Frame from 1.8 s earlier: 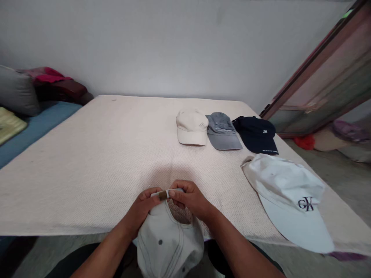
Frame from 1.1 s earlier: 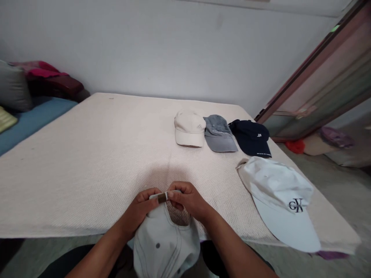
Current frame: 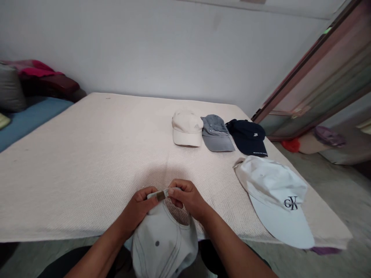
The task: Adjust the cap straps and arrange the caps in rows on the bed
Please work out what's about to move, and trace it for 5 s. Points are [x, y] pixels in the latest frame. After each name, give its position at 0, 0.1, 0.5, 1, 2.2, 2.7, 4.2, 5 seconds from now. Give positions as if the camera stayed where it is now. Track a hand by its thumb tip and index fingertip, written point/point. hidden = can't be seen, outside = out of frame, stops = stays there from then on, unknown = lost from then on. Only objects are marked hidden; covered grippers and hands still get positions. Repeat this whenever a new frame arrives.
left hand: [162, 196]/[158, 201] [163, 198]/[159, 202] [162, 196]/[160, 199] [162, 197]/[162, 200] [166, 193]/[164, 198] [164, 191]/[162, 196] [165, 197]/[165, 197] [164, 190]/[161, 200]
right hand: [168, 190]/[172, 197] [167, 192]/[170, 198] [167, 190]/[169, 198] [167, 191]/[169, 200] [170, 191]/[171, 198] [172, 185]/[172, 193] [172, 192]/[170, 187] [168, 200]/[166, 195]

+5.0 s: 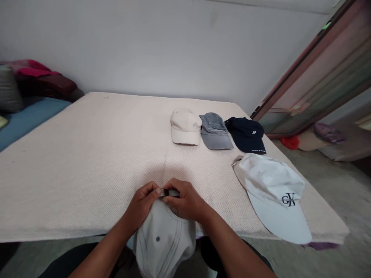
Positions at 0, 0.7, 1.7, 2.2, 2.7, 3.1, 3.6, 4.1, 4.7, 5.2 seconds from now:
white cap with small dark pony logo: [165, 238] [164, 237] [165, 240] [166, 239] [165, 240] [164, 240] [165, 239] [164, 212] [201, 187] [197, 183]
left hand: [162, 188]/[159, 198] [160, 188]/[161, 193] [164, 194]/[166, 200] [161, 193]/[157, 199] [167, 201]/[160, 199] [165, 196]/[159, 202] [168, 196]/[158, 200] unknown
right hand: [166, 199]/[163, 193] [166, 200]/[165, 192] [169, 197]/[169, 196] [169, 195]/[169, 192] [168, 197]/[168, 193] [167, 198]/[168, 194] [165, 198]/[167, 193] [195, 200]/[185, 193] [220, 156]/[216, 154] [234, 167]/[235, 161]

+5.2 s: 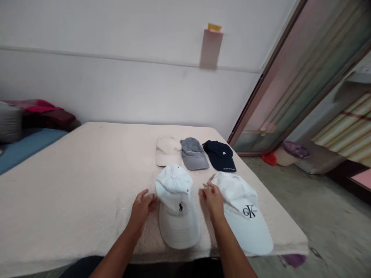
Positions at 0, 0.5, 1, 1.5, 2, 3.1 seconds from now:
left hand: [154, 194]/[150, 189] outside unknown
right hand: [203, 185]/[206, 180] [169, 221]/[215, 155] unknown

